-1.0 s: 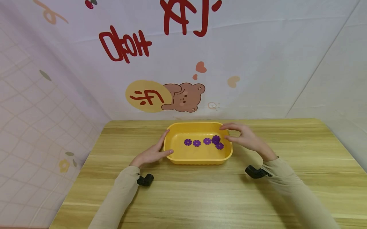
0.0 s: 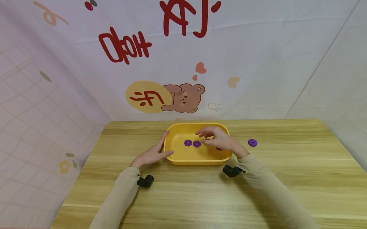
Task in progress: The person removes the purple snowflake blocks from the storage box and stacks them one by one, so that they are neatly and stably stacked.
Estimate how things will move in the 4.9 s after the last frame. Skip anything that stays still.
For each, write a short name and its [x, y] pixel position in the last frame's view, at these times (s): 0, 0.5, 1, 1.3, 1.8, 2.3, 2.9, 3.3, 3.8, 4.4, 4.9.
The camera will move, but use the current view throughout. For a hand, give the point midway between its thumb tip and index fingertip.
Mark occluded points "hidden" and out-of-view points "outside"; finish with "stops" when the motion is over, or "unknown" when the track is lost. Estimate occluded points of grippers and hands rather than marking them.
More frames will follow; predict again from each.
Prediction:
purple snowflake block: [188, 143] [188, 143] [188, 143] [188, 143] [188, 144] [188, 144] [187, 144] [187, 145] [187, 143] [195, 138] [207, 138]
right hand: [199, 139] [190, 140] [188, 143] [187, 144] [188, 145] [187, 146] [186, 146] [186, 147] [186, 145] [194, 140] [207, 140]

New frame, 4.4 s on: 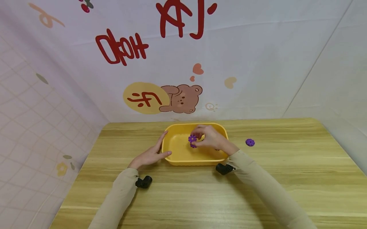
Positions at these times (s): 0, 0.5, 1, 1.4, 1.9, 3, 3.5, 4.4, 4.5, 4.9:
purple snowflake block: [193, 139] [205, 138] [217, 137] [227, 136] [237, 135] [252, 140] stops
right hand: [192, 141] [205, 140] [218, 138] [227, 138] [238, 137] [253, 141] [252, 142] [252, 142] [252, 141] [246, 137]

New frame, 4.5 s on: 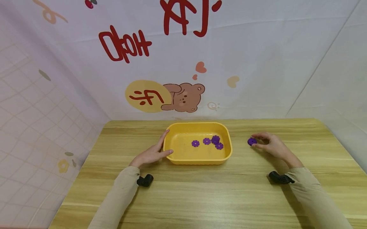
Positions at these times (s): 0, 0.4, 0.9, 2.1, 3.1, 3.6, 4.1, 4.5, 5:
right hand: [254, 141] [249, 137] [236, 134] [204, 142] [195, 142] [195, 145] [194, 146] [193, 144] [193, 142]

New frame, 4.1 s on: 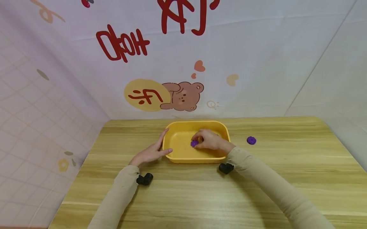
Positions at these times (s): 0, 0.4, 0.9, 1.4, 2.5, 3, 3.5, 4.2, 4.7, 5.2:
purple snowflake block: [194, 144] [193, 141] [193, 139] [202, 135] [222, 134] [232, 134] [243, 135] [253, 137] stops
right hand: [193, 145] [192, 143] [192, 141] [202, 138] [223, 135] [233, 136] [244, 137] [254, 138] stops

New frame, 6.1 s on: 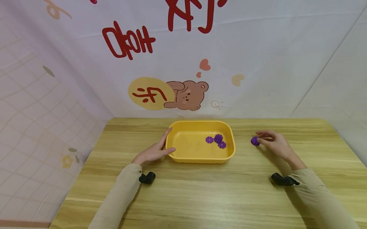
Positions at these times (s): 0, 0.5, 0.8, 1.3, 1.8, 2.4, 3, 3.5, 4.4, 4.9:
purple snowflake block: [209, 140] [209, 140] [209, 140] [209, 140] [209, 140] [209, 140] [209, 140] [208, 141] [203, 143] [202, 145]
right hand: [259, 136] [255, 130] [246, 129] [236, 130] [222, 130] [213, 129] [209, 133] [206, 138] [205, 144] [203, 146]

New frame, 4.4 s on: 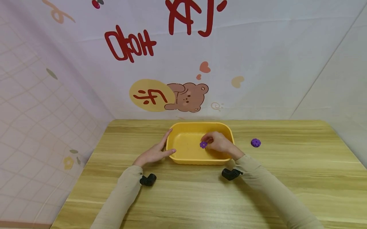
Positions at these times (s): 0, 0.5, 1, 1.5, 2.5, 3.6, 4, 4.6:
purple snowflake block: [204, 144] [202, 146] [202, 144] [201, 140] [215, 138] [234, 137] [240, 138] [249, 138]
right hand: [205, 145] [203, 147] [203, 147] [202, 141] [215, 140] [234, 138] [241, 139] [250, 140]

